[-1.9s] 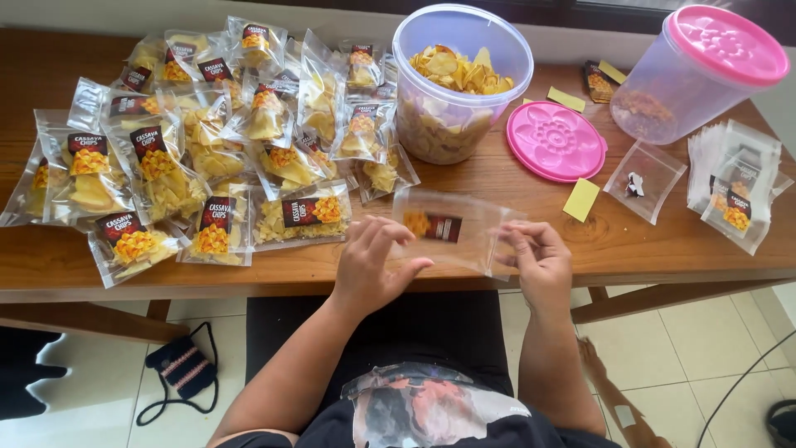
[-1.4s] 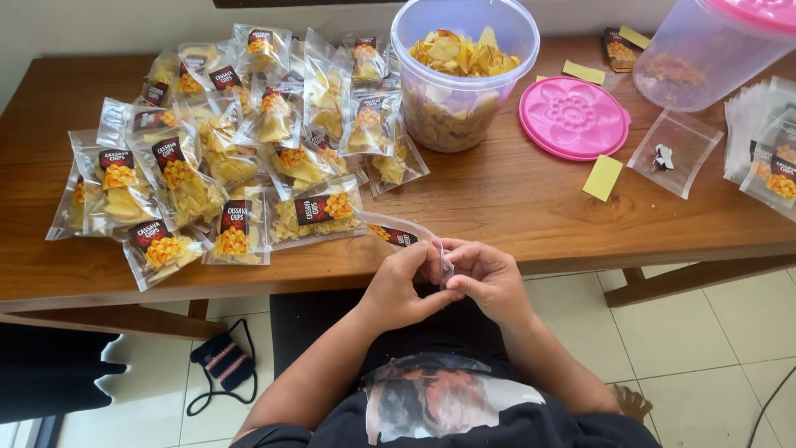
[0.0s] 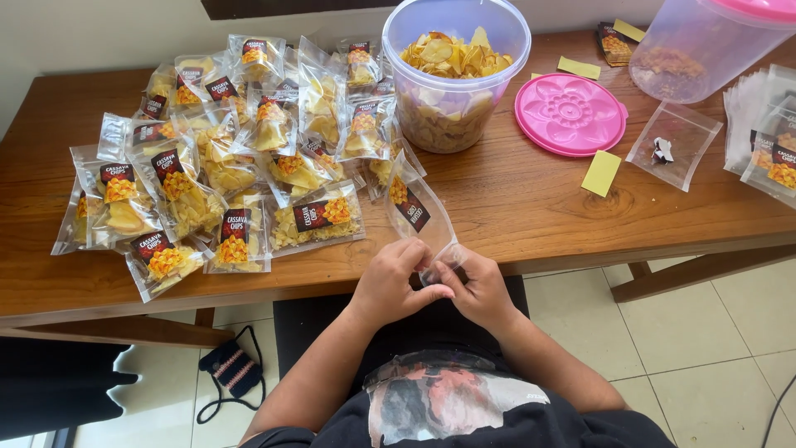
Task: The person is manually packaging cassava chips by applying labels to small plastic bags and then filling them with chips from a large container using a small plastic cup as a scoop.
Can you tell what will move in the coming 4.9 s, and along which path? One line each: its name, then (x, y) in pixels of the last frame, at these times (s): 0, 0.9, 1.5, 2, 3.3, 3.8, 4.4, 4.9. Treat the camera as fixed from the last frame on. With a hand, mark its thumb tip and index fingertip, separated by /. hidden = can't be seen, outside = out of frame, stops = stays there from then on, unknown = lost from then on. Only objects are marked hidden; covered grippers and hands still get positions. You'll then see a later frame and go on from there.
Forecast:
clear zip bag with cassava chips label: (420, 218) (405, 219) (393, 229) (381, 229) (376, 84) (366, 8) (369, 36) (382, 45)
left hand: (454, 290)/(424, 269) (417, 255)/(407, 270) (433, 264)/(423, 279) (446, 260)/(451, 225) (416, 119)/(372, 22) (405, 47)/outside (402, 72)/outside (413, 86)/(386, 9)
right hand: (432, 262)/(434, 272) (455, 243)/(462, 266) (435, 261)/(431, 231) (438, 276)/(430, 272) (464, 22)/(471, 19) (421, 97)/(418, 74) (419, 97)/(418, 80) (442, 45)/(446, 33)

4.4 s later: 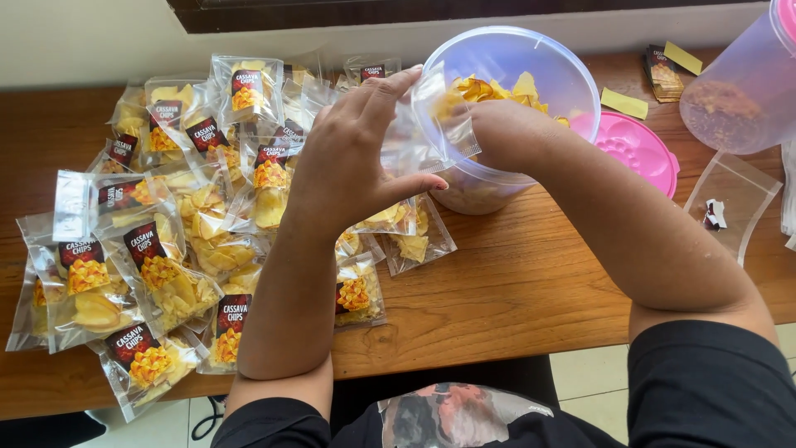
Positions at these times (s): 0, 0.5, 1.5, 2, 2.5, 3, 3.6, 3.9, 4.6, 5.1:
clear zip bag with cassava chips label: (410, 137) (420, 128) (429, 124) (430, 123) (424, 120) (430, 117) (434, 120) (412, 119) (410, 121) (418, 120)
handful of yellow cassava chips: hidden (490, 87) (485, 73) (487, 100) (497, 70) (495, 72) (498, 56) (498, 60) (499, 67) hidden
left hand: (453, 185)/(415, 73) (457, 180)/(427, 84) (469, 176)/(418, 74) (475, 174)/(425, 75) (478, 157)/(412, 64) (481, 157)/(417, 71) (484, 163)/(427, 69) (469, 150)/(399, 54) (461, 157)/(403, 60) (466, 162)/(421, 67)
right hand: (454, 170)/(450, 141) (492, 122)/(498, 108) (486, 109)/(482, 90) (515, 124)/(499, 124) (473, 27)/(463, 3) (499, 80)/(461, 34) (512, 13)/outside (490, 13)/(469, 6) (500, 55)/(490, 42) (457, 51)/(458, 68)

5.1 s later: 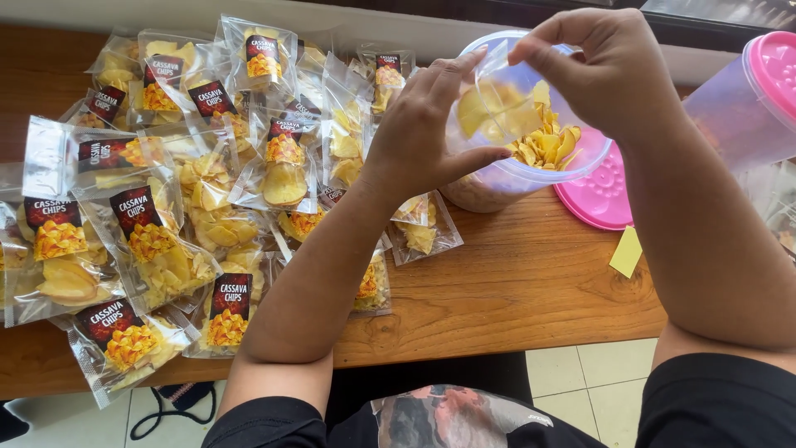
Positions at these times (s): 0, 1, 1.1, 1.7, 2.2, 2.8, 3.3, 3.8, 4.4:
clear zip bag with cassava chips label: (470, 106) (434, 99) (434, 95) (466, 106) (464, 108) (425, 87) (424, 94) (465, 113) (469, 110)
handful of yellow cassava chips: hidden hidden hidden hidden hidden hidden (511, 106) (554, 63) (529, 69)
left hand: (512, 153)/(482, 53) (480, 113)/(451, 20) (486, 124)/(453, 24) (504, 151)/(465, 53) (508, 145)/(466, 46) (471, 110)/(436, 4) (483, 121)/(440, 24) (505, 160)/(475, 65) (511, 152)/(466, 61)
right hand: (518, 43)/(514, 60) (485, 111)/(489, 92) (495, 100)/(499, 83) (524, 61)/(535, 37) (513, 85)/(508, 68) (502, 185)/(476, 115) (505, 128)/(501, 106) (544, 72)/(539, 51) (510, 88)/(506, 57)

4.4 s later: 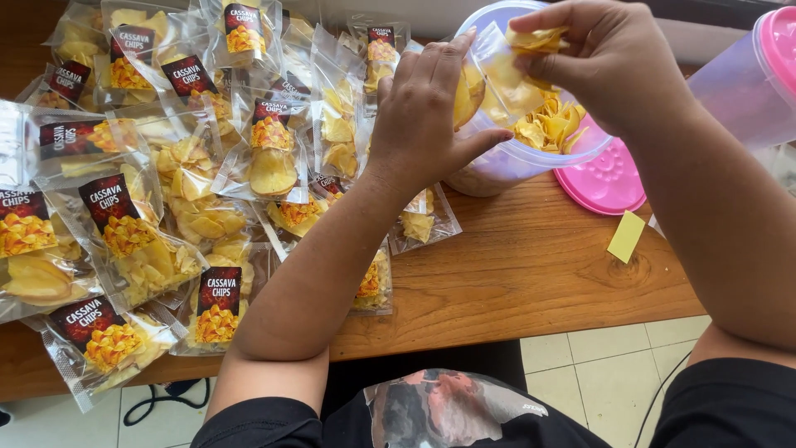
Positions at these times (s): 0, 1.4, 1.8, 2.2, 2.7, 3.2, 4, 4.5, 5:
clear zip bag with cassava chips label: (470, 90) (427, 87) (421, 66) (454, 82) (481, 95) (493, 96) (494, 110) stops
handful of yellow cassava chips: hidden hidden hidden hidden (535, 65) (591, 39) (562, 79) (576, 81) (585, 84)
left hand: (515, 136)/(467, 33) (456, 60)/(448, 21) (481, 71)/(426, 17) (504, 101)/(457, 10) (517, 133)/(489, 38) (524, 151)/(494, 44) (531, 156)/(506, 52) stops
right hand: (516, 64)/(512, 30) (552, 8)/(543, 18) (509, 134)/(476, 105) (497, 119)/(495, 114) (525, 68)/(531, 57) (587, 45)/(597, 32) (556, 91)/(575, 65) (570, 88)/(578, 49) (561, 87)/(602, 72)

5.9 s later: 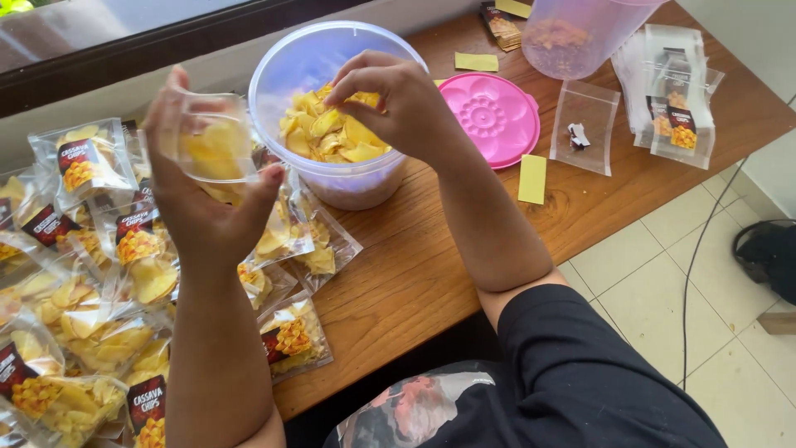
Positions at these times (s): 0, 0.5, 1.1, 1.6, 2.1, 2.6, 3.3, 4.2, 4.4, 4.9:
clear zip bag with cassava chips label: (214, 147) (296, 157) (303, 187) (318, 181) (320, 178) (317, 174) (258, 154) (295, 168) (288, 170) (282, 171)
handful of yellow cassava chips: (354, 97) (325, 125) (356, 147) (341, 146) (329, 157) (371, 104) hidden hidden hidden hidden
left hand: (278, 162)/(176, 85) (336, 184)/(282, 101) (345, 203)/(320, 129) (355, 207)/(330, 128) (359, 206)/(329, 129) (356, 205)/(318, 118) (325, 153)/(172, 86) (276, 158)/(268, 113) (269, 154)/(268, 124) (229, 172)/(243, 102)
right hand: (335, 106)/(328, 106) (344, 113)/(349, 129) (324, 158)/(332, 163) (348, 129)/(353, 124) (330, 166)/(337, 154) (393, 72)/(399, 65) (299, 192)/(271, 108) (315, 132)/(308, 125) (312, 142)/(308, 103) (331, 163)/(341, 133)

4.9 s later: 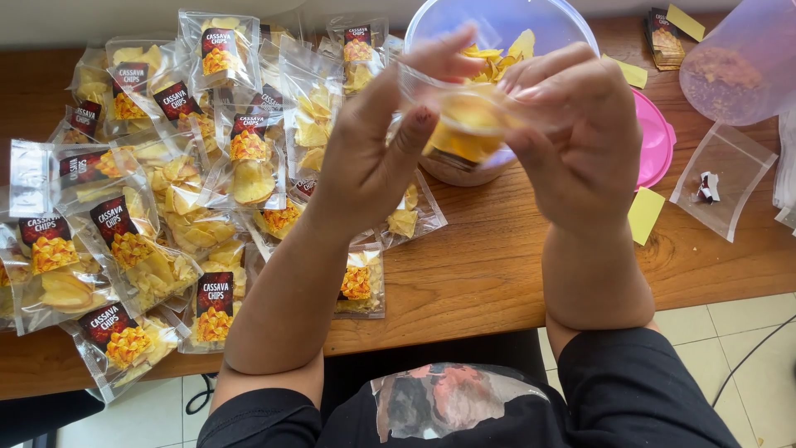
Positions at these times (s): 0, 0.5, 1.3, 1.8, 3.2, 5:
clear zip bag with cassava chips label: (465, 122) (452, 109) (451, 132) (453, 144) (432, 123) (421, 153)
left hand: (429, 106)/(458, 35) (413, 94)/(437, 40) (435, 103)/(450, 89) (457, 122)/(450, 119) (413, 102)/(419, 89) (440, 254)/(488, 123)
right hand: (516, 131)/(540, 102) (509, 111)/(528, 79) (491, 105)/(508, 108) (488, 118)/(506, 115) (490, 86)/(492, 73) (674, 190)/(761, 197)

